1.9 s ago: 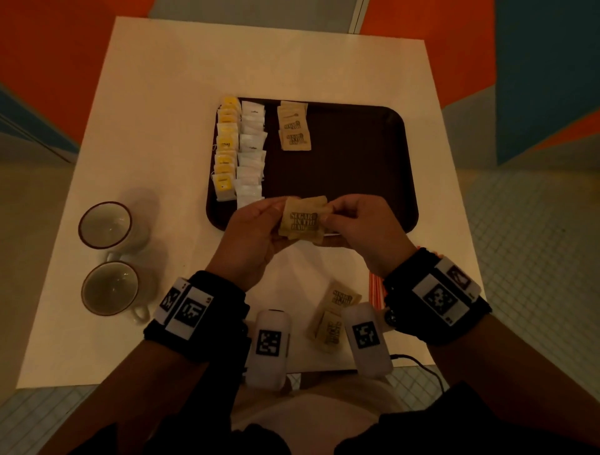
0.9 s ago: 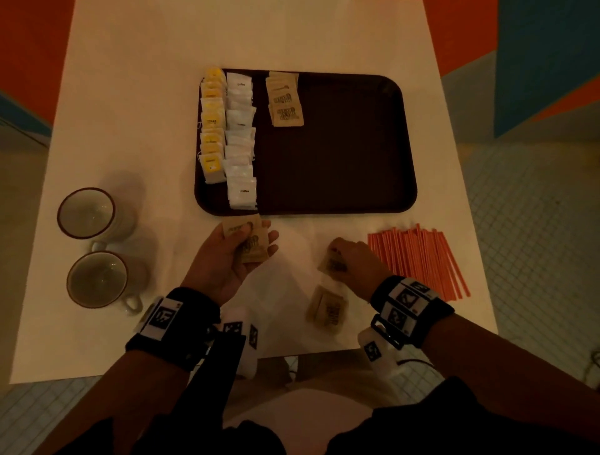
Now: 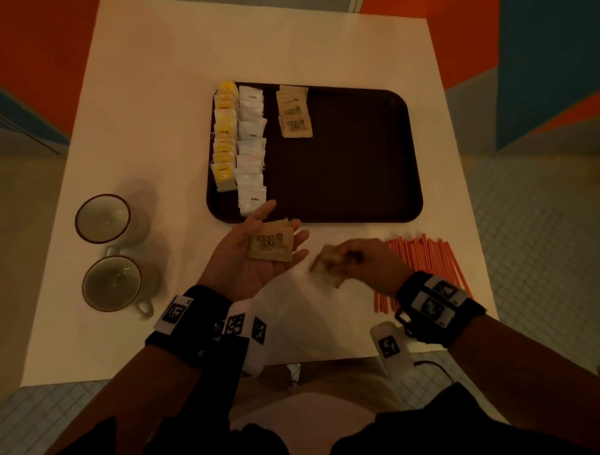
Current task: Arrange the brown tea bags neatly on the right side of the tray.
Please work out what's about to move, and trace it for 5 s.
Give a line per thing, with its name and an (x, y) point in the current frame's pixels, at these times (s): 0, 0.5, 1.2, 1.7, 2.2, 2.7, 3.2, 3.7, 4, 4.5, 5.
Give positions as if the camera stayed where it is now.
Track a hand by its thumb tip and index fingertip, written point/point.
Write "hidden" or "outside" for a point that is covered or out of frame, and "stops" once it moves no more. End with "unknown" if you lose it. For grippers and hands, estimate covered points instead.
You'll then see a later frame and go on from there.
stack of brown tea bags: (271, 241) (274, 214) (280, 203) (283, 206) (275, 196) (279, 197) (272, 201) (276, 193) (286, 199) (292, 213) (293, 216)
small bunch of brown tea bags: (329, 265) (326, 205) (326, 218) (317, 204) (320, 194) (308, 222) (312, 182) (327, 180) (303, 197) hidden hidden
left hand: (266, 219)/(279, 201) (291, 206)/(294, 203) (304, 213)/(307, 199) (288, 190)/(303, 187) (285, 188)/(288, 172) (296, 201)/(304, 181) (297, 197)/(298, 184) (285, 186)/(293, 179) (291, 185)/(298, 168) (266, 173)/(314, 190) (301, 187)/(314, 184)
right hand: (334, 267)/(329, 258) (329, 212)/(323, 203) (337, 221)/(332, 209) (317, 213)/(311, 206) (325, 200)/(320, 190) (313, 229)/(310, 217) (314, 197)/(306, 186) (329, 187)/(322, 174) (305, 206)/(298, 197) (305, 205)/(291, 187) (300, 215)/(280, 178)

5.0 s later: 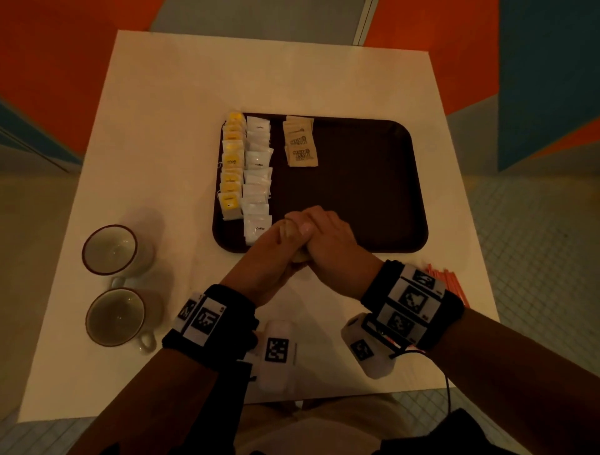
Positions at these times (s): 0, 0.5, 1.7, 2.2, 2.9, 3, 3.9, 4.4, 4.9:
stack of brown tea bags: (298, 251) (302, 199) (304, 185) (303, 198) (305, 194) (305, 193) (303, 199) stops
left hand: (307, 225)/(319, 220) (299, 196)/(306, 188) (292, 159)/(292, 154) (299, 165)/(300, 156) (300, 178)/(299, 163) (292, 172)/(295, 159) (291, 184)/(295, 168) (288, 181)/(294, 166) (294, 166)/(295, 146)
right hand: (305, 250)/(285, 213) (303, 199)/(303, 166) (314, 171)/(318, 158) (305, 203)/(304, 180) (319, 194)/(319, 191) (323, 195)/(324, 192) (317, 188)/(317, 181) (320, 188)/(315, 183) (318, 169)/(307, 151)

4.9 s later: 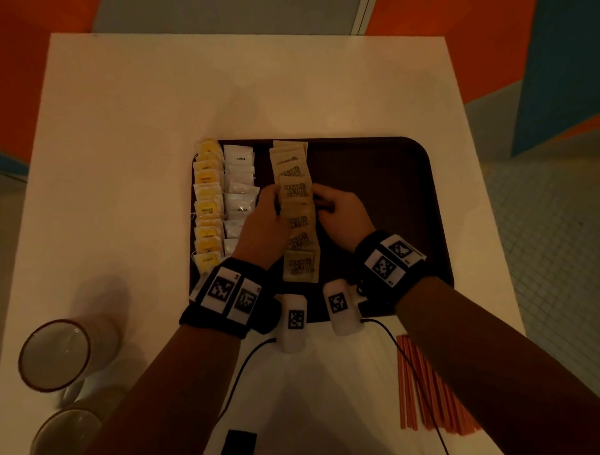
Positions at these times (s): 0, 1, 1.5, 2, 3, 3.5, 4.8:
short row of brown tea bags: (290, 161) (290, 161) (290, 161) (284, 161) (274, 160) stops

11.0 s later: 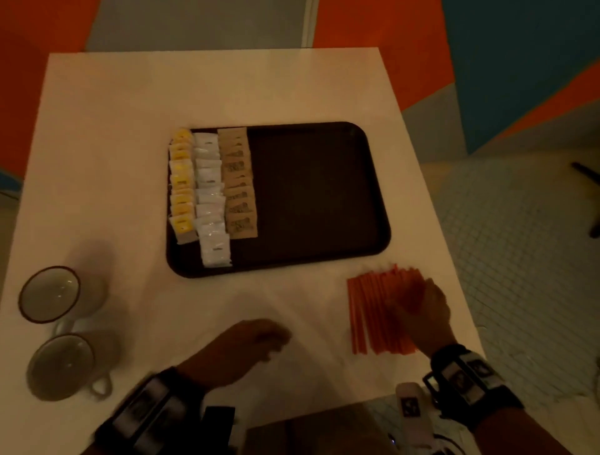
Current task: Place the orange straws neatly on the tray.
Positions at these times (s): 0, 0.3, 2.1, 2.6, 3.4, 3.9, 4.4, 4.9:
bundle of orange straws: hidden (382, 299) (321, 256) (291, 277) (285, 252) (303, 201) (305, 183) (309, 184)

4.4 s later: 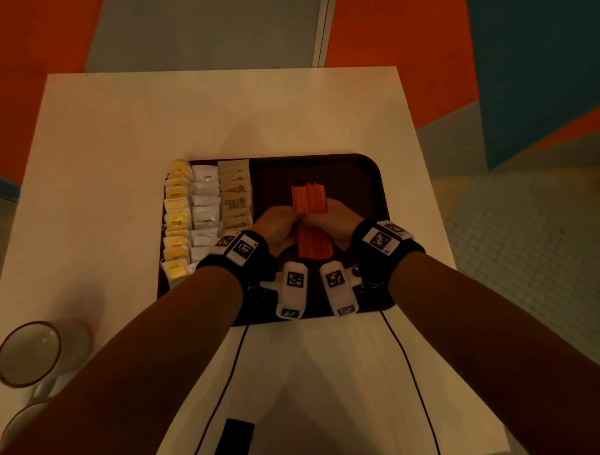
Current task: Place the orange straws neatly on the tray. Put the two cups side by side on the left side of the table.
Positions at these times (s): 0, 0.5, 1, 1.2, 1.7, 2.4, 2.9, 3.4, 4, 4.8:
bundle of orange straws: (312, 221) (316, 222) (312, 222) (312, 222) (299, 124) stops
dark brown tray: (277, 236) (277, 236) (277, 236) (277, 236) (277, 236) (274, 196) (272, 139) (270, 129) (267, 135) (267, 135)
left hand: (302, 210)/(311, 212) (299, 211)/(293, 213) (284, 217)/(281, 204) (283, 215)/(282, 204) (228, 344)/(231, 344) (213, 298)/(218, 281) (216, 215)/(219, 210) (217, 197)/(221, 191) outside (25, 394)/(33, 385)
right hand: (301, 223)/(298, 217) (327, 211)/(326, 210) (336, 220)/(330, 202) (339, 219)/(331, 204) (338, 323)/(331, 306) (335, 266)/(328, 264) (331, 204)/(324, 200) (323, 196)/(319, 187) (287, 351)/(280, 343) outside

